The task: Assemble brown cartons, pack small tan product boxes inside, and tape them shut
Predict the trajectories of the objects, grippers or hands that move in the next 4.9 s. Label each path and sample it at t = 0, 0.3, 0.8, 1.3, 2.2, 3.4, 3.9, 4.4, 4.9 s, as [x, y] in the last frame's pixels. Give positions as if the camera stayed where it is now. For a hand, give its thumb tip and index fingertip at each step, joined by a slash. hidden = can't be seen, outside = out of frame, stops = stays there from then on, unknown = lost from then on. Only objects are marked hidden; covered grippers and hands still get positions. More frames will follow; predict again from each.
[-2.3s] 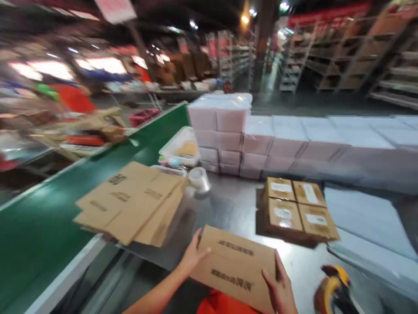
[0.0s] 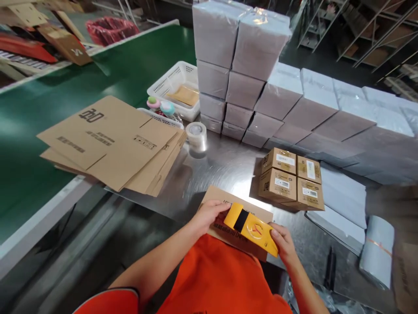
brown carton with printed flaps: [236, 222] [236, 222] [236, 222] [236, 222] [233, 224] [231, 223] [236, 226] [241, 229] [235, 229]
yellow tape dispenser: [251, 229] [249, 227] [243, 225] [231, 216] [233, 217] [269, 235] [290, 250] [282, 248] [290, 244]
left hand: [233, 204]/[231, 211] [228, 207]/[223, 211] [200, 194]/[198, 197] [182, 186]/[181, 190] [199, 208]/[202, 198] [194, 230]/[213, 191] [193, 225]/[215, 192] [191, 226]/[216, 191] [189, 223]/[213, 193]
right hand: [270, 229]/[268, 240] [267, 226]/[268, 239] [256, 225]/[260, 236] [232, 210]/[245, 223] [236, 210]/[243, 222] [281, 233]/[286, 244] [303, 250]/[302, 257] [286, 245]/[294, 254] [290, 236]/[294, 242]

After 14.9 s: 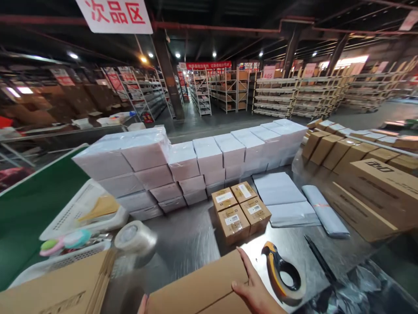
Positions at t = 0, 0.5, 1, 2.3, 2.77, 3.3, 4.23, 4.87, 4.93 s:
brown carton with plain flaps: [202, 295] outside outside outside outside outside [212, 310] outside outside
yellow tape dispenser: [283, 274] [283, 274] [276, 267] [197, 301] [200, 296] [177, 307] hidden [182, 306] [180, 310]
right hand: [236, 285]/[237, 247] [233, 281]/[237, 250] [273, 283]/[276, 282] [220, 275]/[233, 286] [205, 280]/[225, 286] [178, 290]/[203, 293] unknown

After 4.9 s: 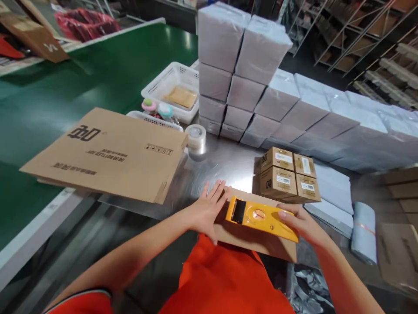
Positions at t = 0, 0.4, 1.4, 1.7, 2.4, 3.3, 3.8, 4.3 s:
brown carton with plain flaps: [250, 224] [241, 224] [216, 218] [215, 221] [210, 217] [242, 216] [222, 207] [217, 213]
yellow tape dispenser: [261, 218] [298, 235] [284, 242] [297, 251] [286, 232] [296, 232] [296, 240] [296, 240]
left hand: [219, 243]/[231, 188] [210, 244]/[230, 193] [256, 260]/[270, 211] [257, 259]/[269, 212] [256, 259]/[276, 224] [286, 280]/[305, 219] [213, 201]/[215, 209] [224, 200]/[215, 198]
right hand: [275, 211]/[283, 223] [323, 235]/[325, 244] [316, 245]/[307, 247] [321, 249]/[316, 255] [295, 228]/[296, 232] [296, 236]/[297, 228] [301, 239]/[288, 222] [303, 214]/[311, 197]

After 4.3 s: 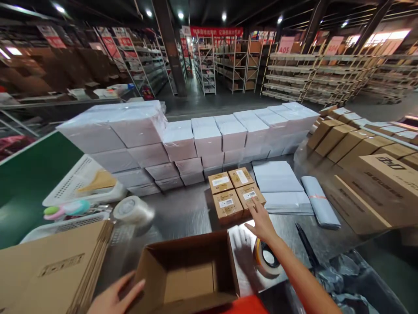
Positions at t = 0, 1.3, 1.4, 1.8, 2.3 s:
small tan product box: [220, 183] [214, 186] [210, 188] [186, 191] [138, 293]
small tan product box: [228, 207] [223, 212] [223, 212] [227, 206] [221, 238]
left hand: [142, 277]/[142, 277] [213, 195]/[211, 176] [208, 196]/[206, 178] [181, 207]/[182, 179] outside/[139, 257]
right hand: [247, 223]/[246, 203] [228, 227]/[219, 202] [228, 227]/[219, 203] [227, 221]/[220, 196] [232, 258]/[221, 212]

